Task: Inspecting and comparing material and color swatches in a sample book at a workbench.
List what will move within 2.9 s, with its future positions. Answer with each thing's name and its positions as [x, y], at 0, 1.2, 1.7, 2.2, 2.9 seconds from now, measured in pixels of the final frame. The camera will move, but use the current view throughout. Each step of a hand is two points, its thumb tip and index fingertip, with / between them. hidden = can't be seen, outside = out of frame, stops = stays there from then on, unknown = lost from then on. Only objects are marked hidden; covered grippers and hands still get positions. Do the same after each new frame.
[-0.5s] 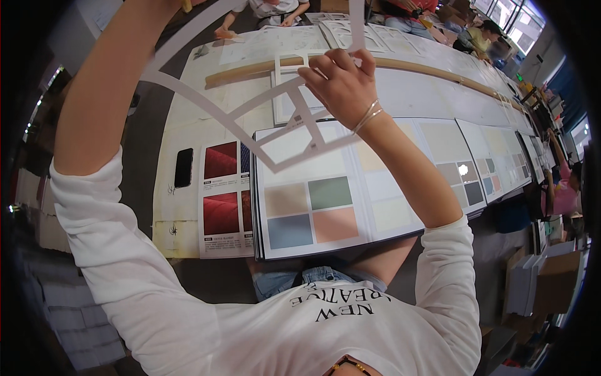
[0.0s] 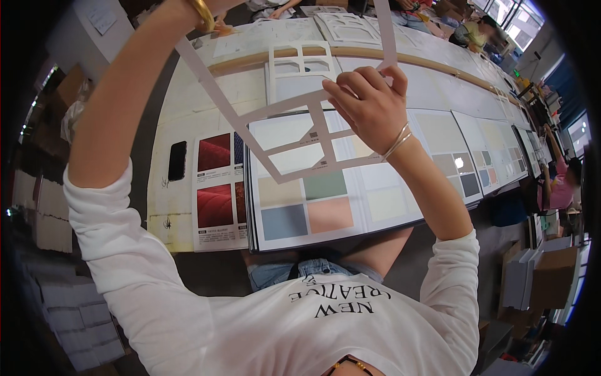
white die-cut window frame sheet: [300, 80] [299, 86] [290, 105] [298, 144] [316, 160]
right hand: [342, 97]/[330, 87] [330, 164]/[326, 147] [312, 199]/[306, 185] [329, 231]/[318, 219] unknown

